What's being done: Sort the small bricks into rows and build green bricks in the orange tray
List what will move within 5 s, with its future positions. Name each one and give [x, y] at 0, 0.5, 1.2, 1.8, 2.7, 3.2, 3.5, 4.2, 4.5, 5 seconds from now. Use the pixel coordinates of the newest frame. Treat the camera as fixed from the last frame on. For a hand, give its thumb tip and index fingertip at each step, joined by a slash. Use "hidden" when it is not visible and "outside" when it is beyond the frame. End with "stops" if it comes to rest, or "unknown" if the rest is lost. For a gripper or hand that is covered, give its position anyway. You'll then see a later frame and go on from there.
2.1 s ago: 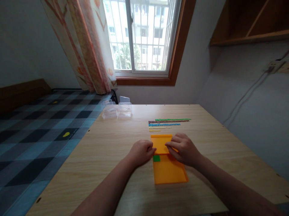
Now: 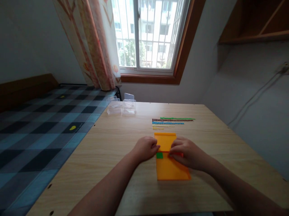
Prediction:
right hand: [172, 153]/[170, 156] [171, 159]/[171, 162] [172, 158]/[170, 162] [171, 158]/[166, 159] [169, 158]/[166, 159] [170, 161]/[166, 162] [171, 161]/[166, 161] [170, 159]/[166, 160] [170, 159]/[166, 160] [172, 132]/[170, 134]

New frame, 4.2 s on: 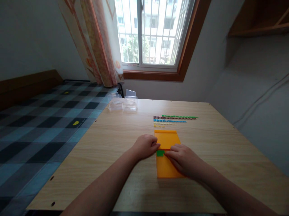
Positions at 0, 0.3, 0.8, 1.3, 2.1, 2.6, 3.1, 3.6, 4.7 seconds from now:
small green brick: hidden hidden hidden hidden [161, 115] [169, 146] [167, 164] [163, 158] [163, 157]
left hand: [158, 146]/[152, 149] [158, 146]/[152, 149] [157, 146]/[154, 147] [155, 146]/[158, 145] [156, 145]/[157, 146] [157, 145]/[156, 146] stops
right hand: [170, 157]/[165, 158] [170, 157]/[166, 158] [173, 130]/[171, 132] [164, 114]/[164, 115] [161, 115]/[160, 115] [171, 145]/[169, 145] [170, 165]/[169, 167] [168, 164]/[164, 163] [168, 162]/[165, 161]

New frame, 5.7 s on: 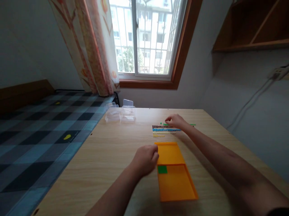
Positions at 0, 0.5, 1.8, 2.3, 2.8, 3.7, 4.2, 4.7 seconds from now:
small green brick: [161, 124] [161, 124] [172, 172] [173, 173] [175, 170] [170, 171] [170, 171] [168, 168]
left hand: [155, 153]/[155, 157] [156, 156]/[156, 159] [147, 137]/[147, 141] [159, 150]/[158, 153] [161, 155]/[158, 158] stops
right hand: [167, 123]/[166, 123] [162, 123]/[161, 123] [175, 175]/[178, 178] [176, 175]/[177, 178] [176, 172]/[181, 177] [183, 177]/[186, 182] [177, 178]/[181, 180] [174, 171]/[172, 173]

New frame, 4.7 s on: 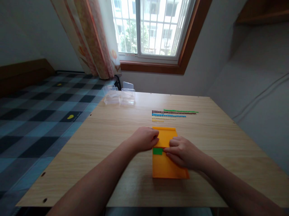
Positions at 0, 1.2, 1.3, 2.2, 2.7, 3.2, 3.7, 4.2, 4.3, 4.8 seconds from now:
left hand: [157, 139]/[154, 141] [157, 139]/[154, 141] [157, 139]/[154, 141] [152, 123]/[146, 130] stops
right hand: [167, 153]/[166, 155] [167, 152]/[167, 156] [167, 152]/[168, 156] [174, 130]/[177, 134] [165, 108]/[165, 107] [164, 109]/[165, 108] [167, 109]/[168, 109] [174, 110]/[174, 110] stops

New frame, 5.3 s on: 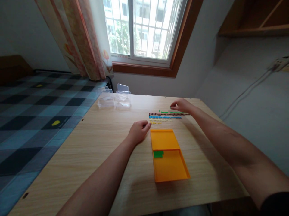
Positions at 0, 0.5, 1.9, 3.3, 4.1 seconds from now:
small green brick: [171, 108] [189, 131] [182, 138] stops
small green brick: hidden hidden [170, 112] [179, 130] [168, 159]
right hand: [171, 108]/[170, 109] [189, 131]/[187, 132] [173, 113]/[170, 114] [182, 130]/[178, 131] [173, 158]/[171, 163]

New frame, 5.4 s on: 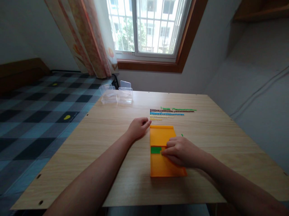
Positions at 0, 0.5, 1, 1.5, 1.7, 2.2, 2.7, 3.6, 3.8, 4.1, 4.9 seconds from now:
small green brick: [182, 136] [182, 136] [182, 136] [182, 136] [182, 134] [172, 154] [167, 160] [161, 151] [162, 151] [161, 149] [162, 148]
left hand: [151, 122]/[145, 128] [151, 122]/[145, 128] [151, 122]/[145, 128] [150, 121]/[144, 128] [150, 122]/[144, 128] [151, 122]/[144, 128] [151, 121]/[145, 128] [151, 122]/[145, 128] [151, 122]/[145, 128] [151, 122]/[145, 128] [161, 157]/[157, 147]
right hand: [166, 154]/[166, 158] [165, 152]/[167, 157] [167, 148]/[166, 150] [186, 132]/[183, 132] [184, 135]/[181, 134] [174, 156]/[173, 157] [170, 159]/[170, 162] [167, 153]/[165, 156] [167, 154]/[166, 158] [167, 154]/[168, 158] [167, 152]/[168, 155]

